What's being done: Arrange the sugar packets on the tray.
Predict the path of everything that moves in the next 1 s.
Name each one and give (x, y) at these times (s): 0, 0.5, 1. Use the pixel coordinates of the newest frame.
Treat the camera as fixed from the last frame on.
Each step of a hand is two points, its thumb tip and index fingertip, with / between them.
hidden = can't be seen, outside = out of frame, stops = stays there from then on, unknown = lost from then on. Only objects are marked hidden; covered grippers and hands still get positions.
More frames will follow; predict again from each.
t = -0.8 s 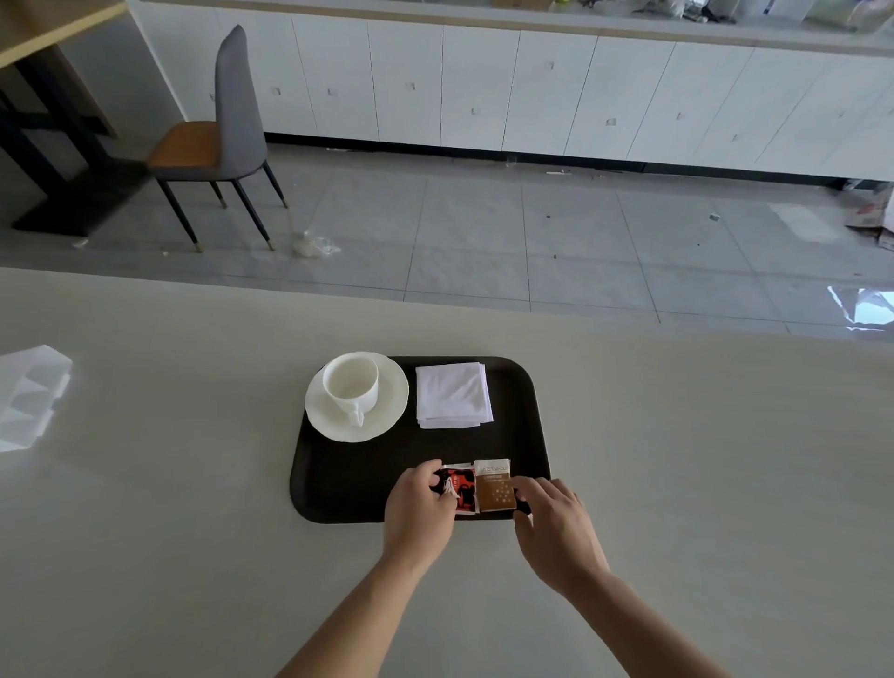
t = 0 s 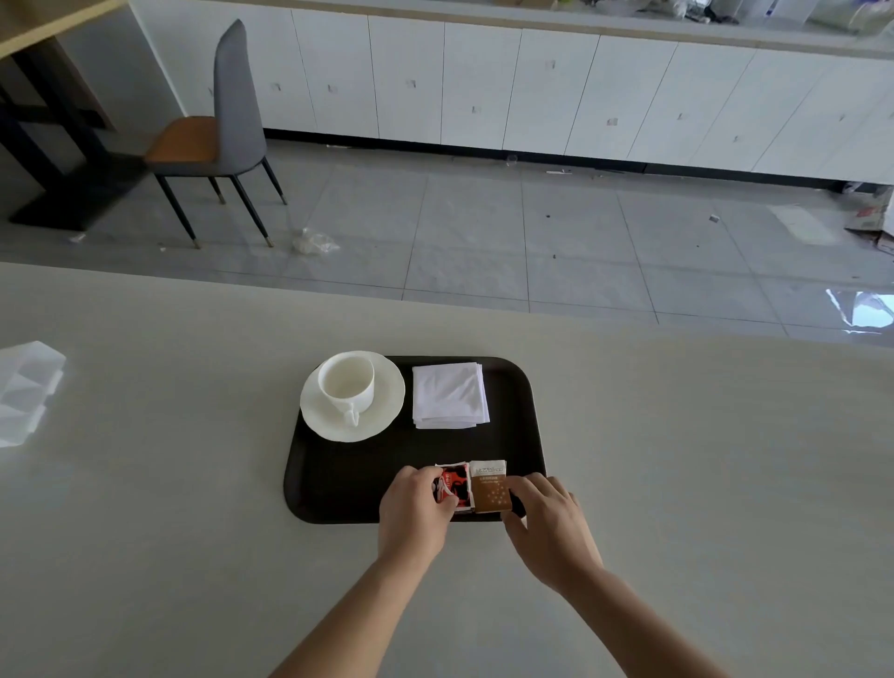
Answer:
left hand: (456, 491)/(442, 464) (442, 480)/(437, 457) (440, 481)/(434, 457)

